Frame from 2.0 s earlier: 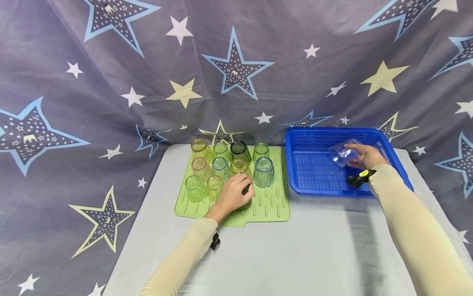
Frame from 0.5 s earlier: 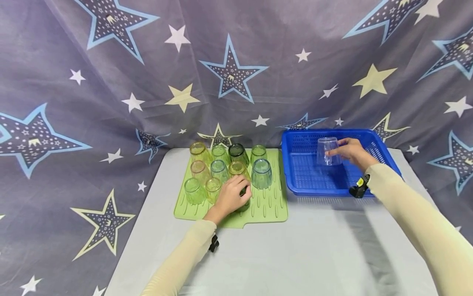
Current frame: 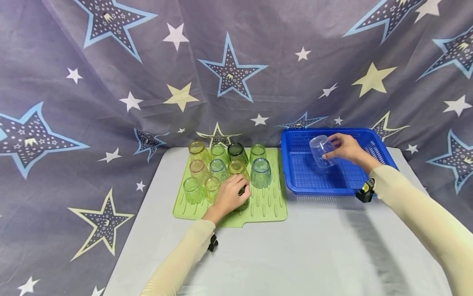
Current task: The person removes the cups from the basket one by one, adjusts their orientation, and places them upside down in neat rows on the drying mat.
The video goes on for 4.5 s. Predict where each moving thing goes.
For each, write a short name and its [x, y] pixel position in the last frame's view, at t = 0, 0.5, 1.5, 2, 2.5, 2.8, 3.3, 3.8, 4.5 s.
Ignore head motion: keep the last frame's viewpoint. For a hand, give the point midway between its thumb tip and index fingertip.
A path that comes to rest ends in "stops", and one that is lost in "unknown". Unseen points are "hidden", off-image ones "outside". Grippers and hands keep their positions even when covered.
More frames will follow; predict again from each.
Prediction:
clear plastic cup: [322, 151] [319, 150] [316, 145] [313, 148] [306, 152] [299, 155] [291, 160] [289, 163] [286, 163]
left hand: [243, 185] [242, 185] [240, 187] [240, 187] [249, 176] [263, 161] [284, 147] [293, 146] [288, 147]
right hand: [318, 149] [315, 148] [315, 142] [314, 145] [308, 149] [301, 152] [291, 156] [287, 158] [284, 157]

